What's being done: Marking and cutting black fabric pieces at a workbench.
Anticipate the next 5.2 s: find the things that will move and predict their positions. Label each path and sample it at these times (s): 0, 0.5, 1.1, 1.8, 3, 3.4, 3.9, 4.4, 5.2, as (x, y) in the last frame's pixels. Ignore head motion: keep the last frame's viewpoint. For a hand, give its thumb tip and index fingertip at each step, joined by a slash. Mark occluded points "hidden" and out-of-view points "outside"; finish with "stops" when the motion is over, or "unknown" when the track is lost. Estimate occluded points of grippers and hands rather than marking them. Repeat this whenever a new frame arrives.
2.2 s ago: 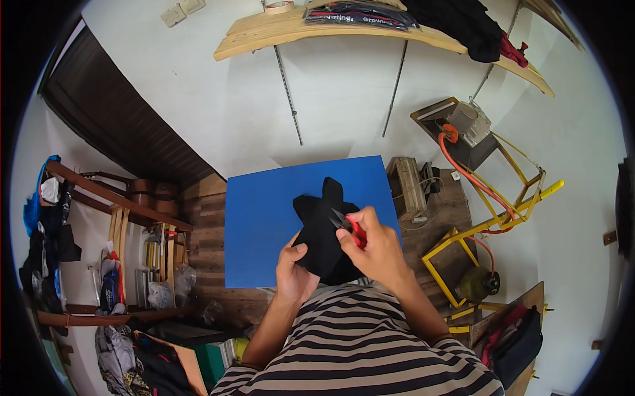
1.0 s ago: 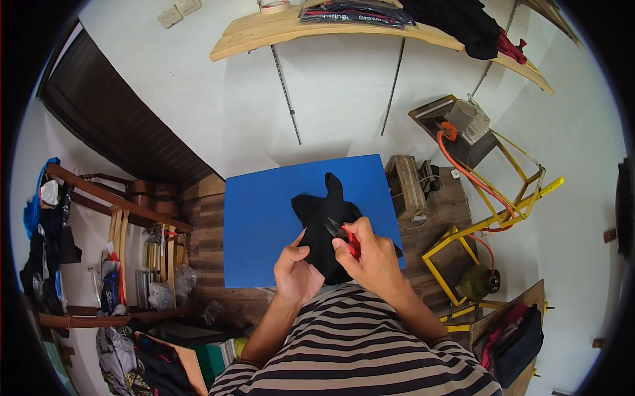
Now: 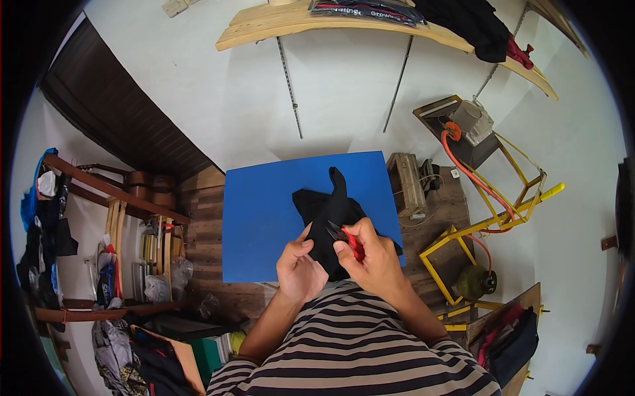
black fabric garment: (327, 216) (329, 216) (331, 217) (331, 217) (346, 225) (325, 215) (324, 240) (337, 252) (336, 209)
red-handled thread snips: (346, 238) (343, 244) (345, 248) (346, 242) (407, 177) (357, 238) (365, 225) (365, 219) (391, 202)
left hand: (307, 240)/(332, 216) (302, 237)/(331, 215) (308, 238)/(332, 221) (304, 234)/(327, 224) (311, 221)/(309, 206) (313, 142)/(315, 136) (325, 186)/(334, 178) (335, 206)/(333, 201) (275, 125)/(267, 113)
right hand: (337, 246)/(350, 231) (333, 250)/(345, 238) (332, 254)/(346, 239) (333, 250)/(347, 236) (390, 176)/(389, 176) (331, 230)/(336, 219) (349, 237)/(362, 208) (351, 227)/(366, 201) (367, 203)/(389, 200)

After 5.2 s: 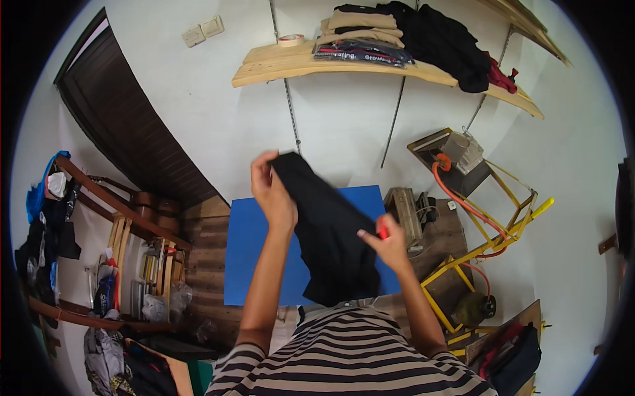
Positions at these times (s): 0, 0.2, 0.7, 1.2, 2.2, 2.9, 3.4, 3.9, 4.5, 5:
black fabric garment: (332, 238) (356, 203) (333, 238) (334, 268) (328, 274) stops
red-handled thread snips: (383, 231) (433, 209) (364, 264) (359, 223) (347, 245) (349, 247) (352, 250) stops
left hand: (279, 161)/(272, 151) (292, 106)/(285, 97) (311, 180)/(311, 170) (315, 230)/(318, 219) (312, 227)/(318, 243) (316, 230)/(325, 243) (318, 230)/(326, 243) (319, 229)/(326, 242) (317, 227)/(325, 241) (324, 225)/(330, 241)
right hand: (361, 232)/(381, 229) (393, 207)/(420, 216) (348, 272)/(364, 258) (336, 233)/(340, 231) (338, 255)/(348, 238) (340, 253)/(357, 252) (340, 256)/(358, 251) stops

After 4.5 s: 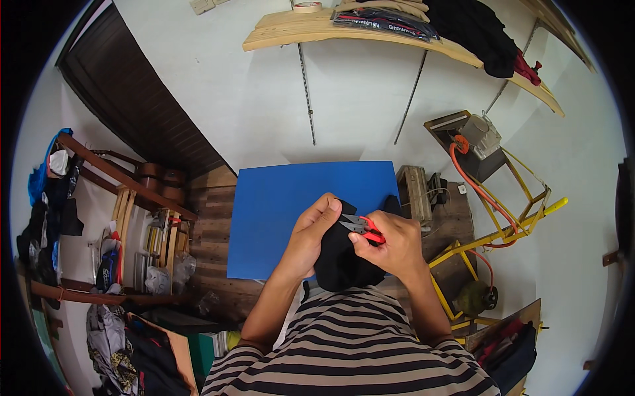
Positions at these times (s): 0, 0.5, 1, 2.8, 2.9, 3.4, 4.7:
black fabric garment: (341, 253) (345, 253) (341, 250) (359, 243) (363, 241) (353, 239) (337, 225)
red-handled thread snips: (364, 228) (368, 229) (362, 236) (395, 195) (403, 187) (383, 174) (355, 236)
left hand: (333, 199)/(340, 215) (341, 197)/(346, 215) (332, 192)/(342, 204) (351, 206)/(354, 216) (354, 227)/(359, 224) (333, 231)/(348, 207) (321, 229)/(341, 197)
right hand: (351, 233)/(374, 228) (355, 235)/(378, 230) (351, 244)/(371, 239) (364, 202)/(386, 204) (371, 192)/(392, 196) (365, 179)/(380, 182) (348, 245)/(368, 239)

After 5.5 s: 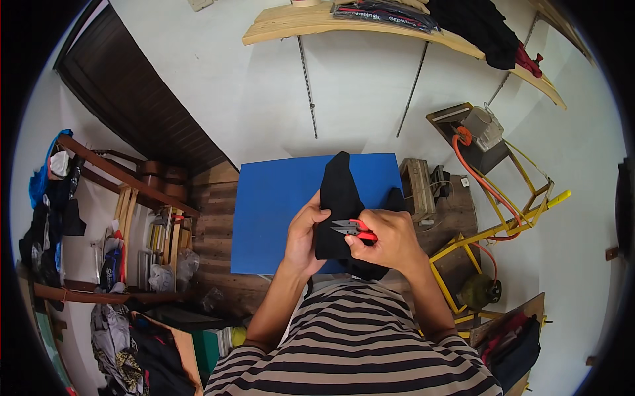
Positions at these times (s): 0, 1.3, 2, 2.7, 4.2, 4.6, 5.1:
black fabric garment: (338, 211) (337, 210) (336, 209) (330, 203) (269, 185) (275, 200) (308, 220)
red-handled thread snips: (356, 229) (349, 236) (358, 236) (367, 213) (406, 207) (461, 222) (397, 192)
left hand: (326, 211)/(343, 185) (319, 198)/(334, 185) (315, 196)/(328, 183) (286, 175)/(268, 141) (146, 135)/(135, 131) (163, 178)/(160, 160) (272, 219)/(263, 205)
right hand: (350, 238)/(369, 229) (346, 243)/(365, 236) (344, 243)/(367, 237) (353, 215)/(365, 213) (393, 214)/(405, 204) (444, 213)/(451, 222) (379, 192)/(388, 196)

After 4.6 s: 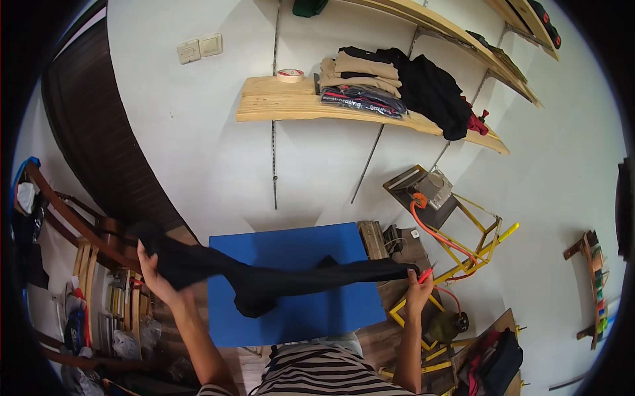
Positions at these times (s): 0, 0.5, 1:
black fabric garment: (268, 280) (292, 294) (278, 295)
red-handled thread snips: (425, 275) (371, 262) (366, 295)
left hand: (151, 254)/(144, 232) (256, 294)/(243, 281) (331, 289)/(329, 285)
right hand: (409, 271)/(416, 277) (355, 264)/(363, 265) (359, 285)/(362, 289)

